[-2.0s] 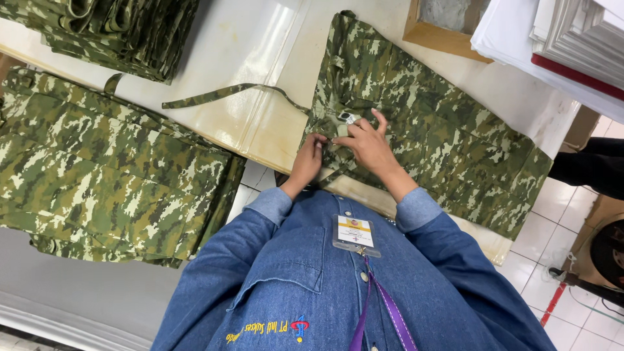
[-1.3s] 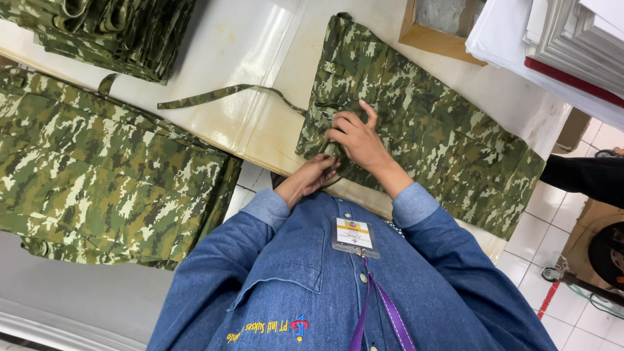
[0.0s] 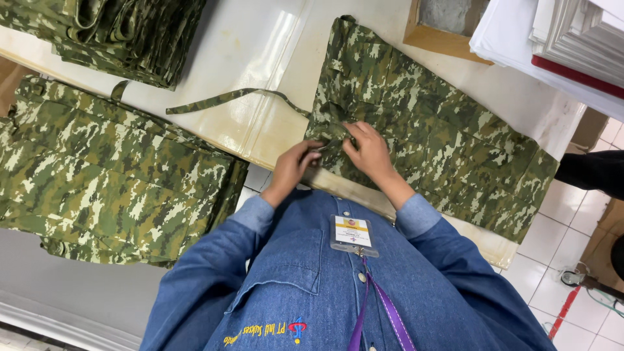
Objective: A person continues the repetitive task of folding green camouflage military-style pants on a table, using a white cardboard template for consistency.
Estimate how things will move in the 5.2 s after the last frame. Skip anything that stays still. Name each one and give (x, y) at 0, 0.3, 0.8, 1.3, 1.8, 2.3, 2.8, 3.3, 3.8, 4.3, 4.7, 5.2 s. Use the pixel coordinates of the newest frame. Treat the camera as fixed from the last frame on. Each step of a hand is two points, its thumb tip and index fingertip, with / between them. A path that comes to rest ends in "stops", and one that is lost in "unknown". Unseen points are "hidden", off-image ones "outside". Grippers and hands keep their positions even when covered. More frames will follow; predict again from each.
left hand: (320, 154)/(322, 143) (328, 97)/(323, 94) (302, 71)/(302, 61) (289, 153)/(289, 150) (328, 179)/(324, 177) (336, 133)/(329, 125) (326, 145)/(343, 122) (324, 156)/(320, 152) (303, 136)/(300, 139) (319, 113)/(317, 112) (338, 79)/(323, 58) (357, 144)/(361, 119)
right hand: (346, 140)/(343, 127) (335, 156)/(335, 137) (318, 167)/(316, 143) (355, 115)/(362, 95) (338, 117)/(344, 114) (342, 126)/(337, 120) (346, 132)/(347, 130) (337, 144)/(325, 138) (307, 165)/(324, 117) (328, 167)/(324, 142) (439, 182)/(425, 204) (512, 220)/(486, 222)

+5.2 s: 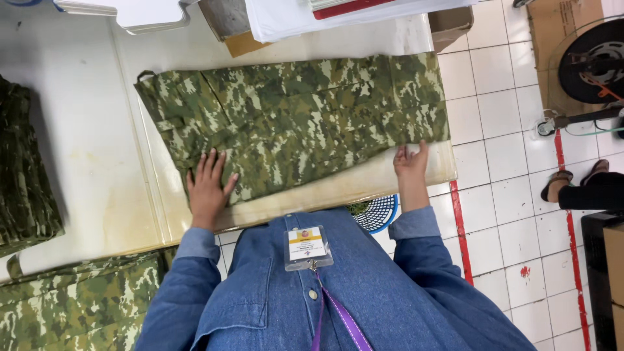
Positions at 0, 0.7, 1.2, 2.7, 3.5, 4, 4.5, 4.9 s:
green camouflage pants: (297, 122) (256, 126) (245, 126) (261, 133) (193, 160) (177, 167) outside outside
left hand: (237, 175)/(225, 153) (126, 177)/(155, 160) (166, 160)/(156, 147) (241, 179)/(217, 180) (227, 225)/(220, 223) (172, 223)/(162, 217) outside outside
right hand: (424, 139)/(411, 151) (272, 163)/(249, 154) (316, 127)/(344, 110) (226, 157)/(199, 167) (272, 166)/(273, 161) (201, 156)/(229, 149) unknown

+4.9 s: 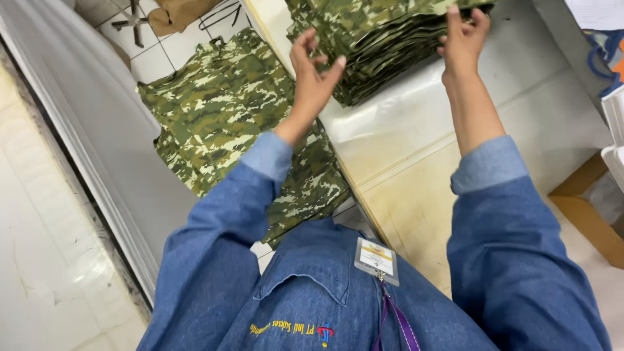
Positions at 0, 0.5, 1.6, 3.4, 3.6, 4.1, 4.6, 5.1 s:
green camouflage pants: (239, 122) (249, 128) (464, 224) (535, 269) (491, 268) (483, 248) (489, 250) (488, 251)
left hand: (343, 67)/(319, 42) (297, 212)/(298, 203) (435, 214)/(440, 186) (439, 191)/(470, 201) (405, 228)/(423, 219) (445, 126)/(435, 120) (365, 220)/(363, 218) (403, 211)/(395, 198)
right hand: (448, 10)/(465, 10) (361, 186)/(358, 191) (527, 288)/(559, 286) outside outside (528, 300)/(534, 299) (400, 211)/(392, 211) (452, 188)/(457, 187)

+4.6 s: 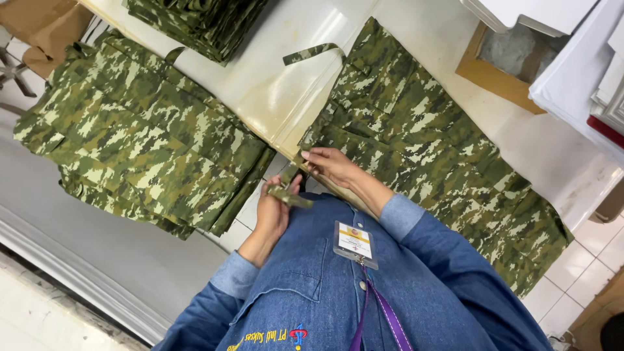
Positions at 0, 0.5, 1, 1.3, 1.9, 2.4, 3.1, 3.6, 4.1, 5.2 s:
green camouflage pants: (429, 156) (424, 159) (417, 158) (413, 152) (417, 159) (417, 158) (411, 158) (410, 158) (412, 159) (424, 156)
left hand: (278, 178)/(278, 176) (322, 153)/(315, 144) (316, 150)/(311, 141) (278, 208)/(261, 209) (326, 151)/(326, 137) (330, 139)/(331, 131) (326, 142)/(326, 141) (335, 154)/(331, 154) (346, 153)/(345, 143) (339, 122)/(338, 120)
right hand: (307, 154)/(302, 158) (352, 110)/(355, 107) (326, 130)/(323, 115) (357, 114)/(356, 104) (335, 154)/(345, 141) (341, 152)/(338, 153) (340, 147)/(337, 145) (338, 139)/(334, 142) (359, 143)/(370, 128) (352, 152)/(345, 133)

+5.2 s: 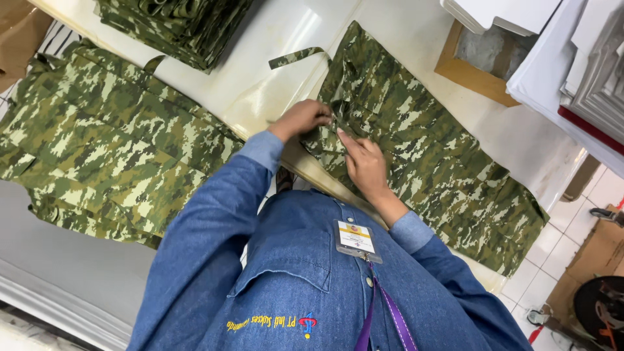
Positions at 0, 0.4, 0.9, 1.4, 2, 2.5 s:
green camouflage pants: (419, 151) (432, 153) (428, 145) (434, 147) (435, 153) (440, 160)
left hand: (333, 123)/(331, 121) (345, 80)/(340, 82) (326, 59)/(327, 48) (276, 193)/(276, 189) (312, 139)/(310, 137) (340, 146)/(340, 141)
right hand: (350, 151)/(342, 133) (338, 149)/(332, 135) (321, 161)/(310, 140) (372, 111)/(390, 105) (352, 118)/(359, 109) (358, 125)/(348, 117)

